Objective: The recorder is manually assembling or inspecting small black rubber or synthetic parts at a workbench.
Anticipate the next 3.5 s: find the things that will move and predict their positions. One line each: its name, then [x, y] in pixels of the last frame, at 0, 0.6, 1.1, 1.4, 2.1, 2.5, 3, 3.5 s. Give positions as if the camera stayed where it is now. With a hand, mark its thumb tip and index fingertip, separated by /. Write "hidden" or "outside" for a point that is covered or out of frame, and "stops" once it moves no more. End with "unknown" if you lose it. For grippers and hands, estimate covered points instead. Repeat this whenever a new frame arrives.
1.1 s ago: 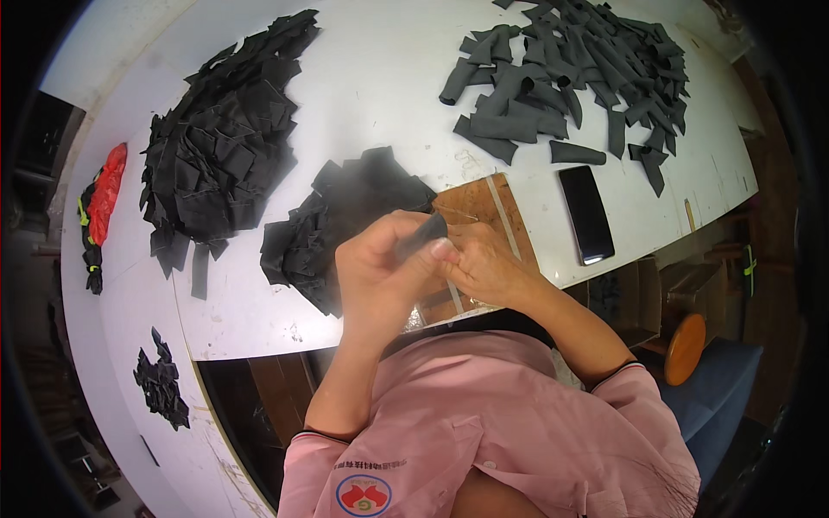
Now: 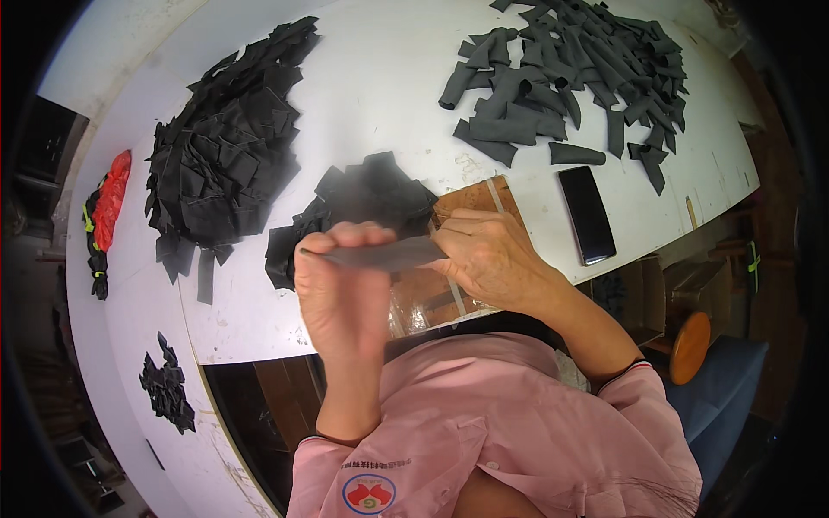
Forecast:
flat black fabric piece: [280, 256] [280, 256] [280, 256] [280, 256] [280, 256] [288, 261] [284, 249] [266, 282]
left hand: [318, 266]/[335, 251] [331, 259]/[331, 235] unknown
right hand: [422, 271]/[446, 253] [419, 282]/[440, 252] [465, 221]/[461, 233] [459, 261]/[460, 266] [435, 302]/[438, 298] [400, 376]/[359, 345] [722, 456]/[661, 471] outside

